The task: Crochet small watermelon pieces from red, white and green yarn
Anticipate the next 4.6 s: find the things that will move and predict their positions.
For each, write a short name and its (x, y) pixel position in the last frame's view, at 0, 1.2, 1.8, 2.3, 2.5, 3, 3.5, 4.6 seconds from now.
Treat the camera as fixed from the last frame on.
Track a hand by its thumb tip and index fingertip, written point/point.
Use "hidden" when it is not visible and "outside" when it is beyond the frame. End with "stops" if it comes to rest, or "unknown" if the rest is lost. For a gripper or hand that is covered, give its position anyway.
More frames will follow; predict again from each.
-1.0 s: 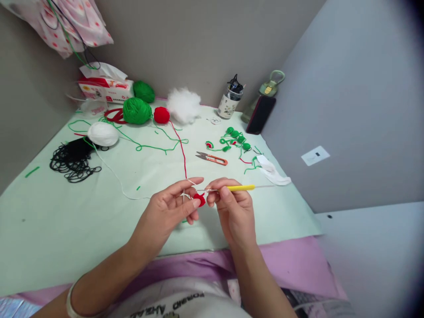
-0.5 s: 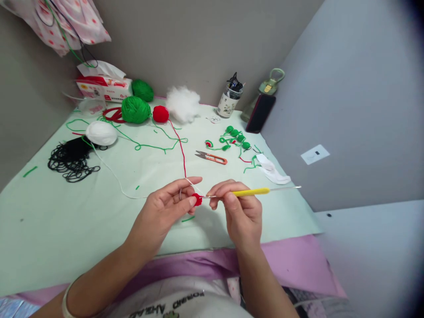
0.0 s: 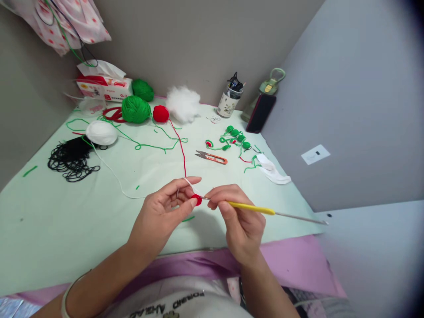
yellow-handled crochet hook: (252, 208) (244, 188) (237, 192) (234, 193) (238, 190) (244, 194) (239, 193) (230, 199)
small red and white crochet piece: (197, 200) (218, 193) (208, 198) (211, 204) (213, 196) (212, 194) (207, 199) (189, 193)
left hand: (200, 196)/(201, 181) (201, 199)/(202, 176) (207, 197)/(204, 172) (197, 192)/(200, 171) (198, 188)/(203, 170) (195, 185)/(204, 174) (188, 176)/(199, 169) (181, 189)/(178, 157)
right hand: (220, 201)/(208, 205) (219, 188)/(222, 187) (208, 195)/(210, 194) (210, 198)/(213, 197) (213, 194)/(218, 192) (213, 191)/(217, 191) (207, 195)/(212, 194) (193, 191)/(190, 190)

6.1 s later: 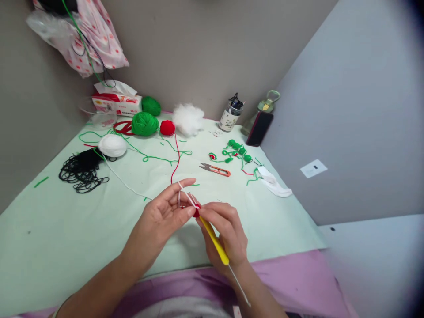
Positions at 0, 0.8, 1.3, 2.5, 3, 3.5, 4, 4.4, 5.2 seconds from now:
yellow-handled crochet hook: (215, 240) (222, 258) (240, 224) (235, 209) (239, 198) (247, 229) (240, 237) (242, 212) (243, 248)
small red and white crochet piece: (196, 211) (202, 213) (200, 220) (203, 215) (199, 213) (198, 211) (205, 217) (212, 214) (211, 206)
left hand: (198, 204)/(196, 181) (205, 211)/(203, 185) (205, 213)/(201, 186) (204, 207)/(203, 191) (201, 206)/(203, 190) (204, 207)/(201, 188) (208, 209)/(205, 189) (211, 214)/(209, 185) (206, 212)/(204, 189)
right hand: (202, 221)/(198, 209) (200, 230)/(197, 221) (213, 217)/(207, 210) (215, 204)/(208, 205) (227, 195)/(217, 202) (216, 219)/(204, 214) (213, 218)/(205, 210) (222, 209)/(215, 209) (217, 222)/(210, 216)

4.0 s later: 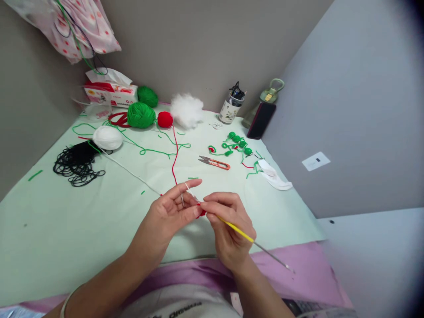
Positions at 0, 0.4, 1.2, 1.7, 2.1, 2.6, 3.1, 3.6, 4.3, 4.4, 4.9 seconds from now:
yellow-handled crochet hook: (238, 231) (241, 206) (240, 242) (247, 208) (237, 249) (255, 226) (241, 258) (233, 256) (257, 207) (251, 208) (249, 209)
small red and white crochet piece: (201, 210) (209, 208) (208, 199) (208, 216) (205, 199) (201, 222) (200, 211) (197, 203) (199, 210) (203, 212) (203, 210)
left hand: (205, 203)/(202, 182) (208, 207)/(207, 178) (203, 205)/(201, 182) (205, 211)/(208, 189) (206, 206)/(206, 186) (203, 207)/(207, 188) (198, 200)/(203, 186) (201, 205)/(203, 185) (201, 201)/(203, 182) (205, 205)/(206, 184) (196, 191)/(203, 184)
right hand: (210, 211)/(201, 203) (220, 202)/(212, 202) (214, 216)/(206, 209) (228, 211)/(216, 214) (210, 221)/(203, 211) (224, 228)/(208, 226) (213, 223)/(197, 223) (207, 221)/(197, 210) (236, 205)/(225, 205) (228, 206)/(218, 206) (225, 205)/(216, 205)

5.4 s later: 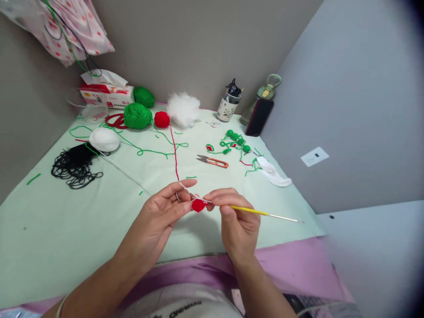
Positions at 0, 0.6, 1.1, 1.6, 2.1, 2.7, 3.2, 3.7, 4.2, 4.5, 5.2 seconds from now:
yellow-handled crochet hook: (248, 210) (248, 212) (244, 213) (245, 208) (237, 193) (246, 219) (242, 218) (234, 209) (225, 221) (234, 215) (237, 198)
small red and white crochet piece: (198, 205) (197, 203) (198, 206) (186, 201) (196, 205) (194, 206) (190, 202) (195, 203) (192, 203) (198, 206) (196, 203)
left hand: (196, 199)/(194, 182) (191, 197)/(189, 183) (202, 199)/(200, 181) (194, 195)/(200, 183) (198, 202)/(199, 184) (196, 200)/(198, 183) (193, 196)/(198, 183) (200, 197)/(200, 180) (202, 200)/(196, 180) (200, 197)/(204, 184) (199, 200)/(198, 182)
right hand: (222, 203)/(211, 204) (219, 203)/(208, 203) (218, 203)/(207, 205) (218, 201)/(209, 197) (220, 192)/(210, 195) (215, 212)/(202, 209) (214, 208)/(204, 202) (208, 202)/(199, 199) (203, 204)/(194, 199) (208, 202)/(199, 198) (215, 196)/(207, 196)

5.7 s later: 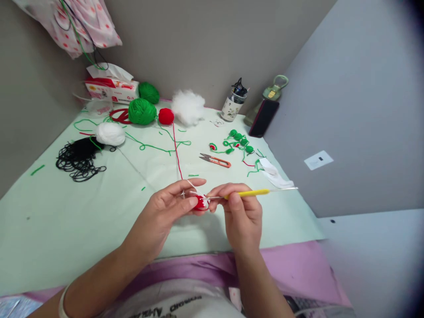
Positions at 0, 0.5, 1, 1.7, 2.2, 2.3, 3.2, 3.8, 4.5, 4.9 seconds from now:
yellow-handled crochet hook: (250, 193) (237, 244) (261, 204) (255, 227) (250, 243) (249, 241) (238, 239) (247, 215) (242, 196) (248, 191)
small red and white crochet piece: (201, 203) (199, 200) (209, 213) (200, 211) (202, 201) (202, 202) (202, 209) (201, 204) (204, 203) (199, 205)
left hand: (200, 193)/(204, 181) (204, 196)/(202, 176) (205, 205)/(212, 183) (202, 199)/(211, 186) (200, 195)/(202, 178) (199, 196)/(200, 178) (205, 199)/(208, 184) (208, 199)/(205, 178) (205, 198)/(203, 179) (200, 195)/(204, 182)
right hand: (232, 192)/(220, 197) (209, 214)/(201, 206) (238, 203)/(225, 208) (219, 218)/(206, 217) (220, 217)/(206, 213) (220, 216)/(206, 211) (214, 215)/(202, 208) (213, 205)/(204, 201) (219, 194)/(209, 193) (230, 191)/(219, 197)

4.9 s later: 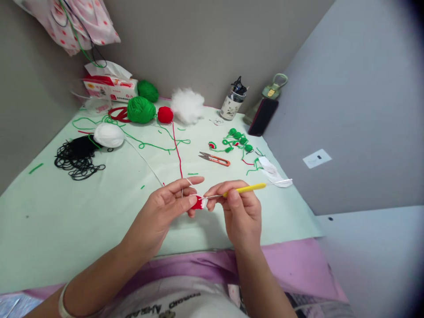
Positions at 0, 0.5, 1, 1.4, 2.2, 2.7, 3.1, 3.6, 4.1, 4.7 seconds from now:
yellow-handled crochet hook: (247, 189) (229, 245) (219, 245) (227, 248) (228, 248) (219, 250) (249, 230) (253, 195) (225, 240) (246, 203)
small red and white crochet piece: (199, 202) (198, 199) (200, 198) (201, 201) (204, 203) (209, 204) (208, 204) (206, 208) (201, 201) (206, 199)
left hand: (200, 193)/(204, 180) (205, 198)/(202, 178) (198, 190)/(199, 174) (202, 190)/(205, 176) (203, 198)/(204, 181) (211, 201)/(209, 181) (210, 198)/(208, 177) (207, 202)/(210, 177) (208, 193)/(210, 177) (206, 196)/(203, 173)
right hand: (229, 189)/(218, 194) (208, 212)/(196, 205) (208, 213)/(196, 203) (211, 215)/(201, 205) (212, 215)/(202, 205) (208, 215)/(199, 211) (218, 207)/(213, 202) (235, 199)/(224, 200) (211, 207)/(200, 198) (218, 195)/(214, 193)

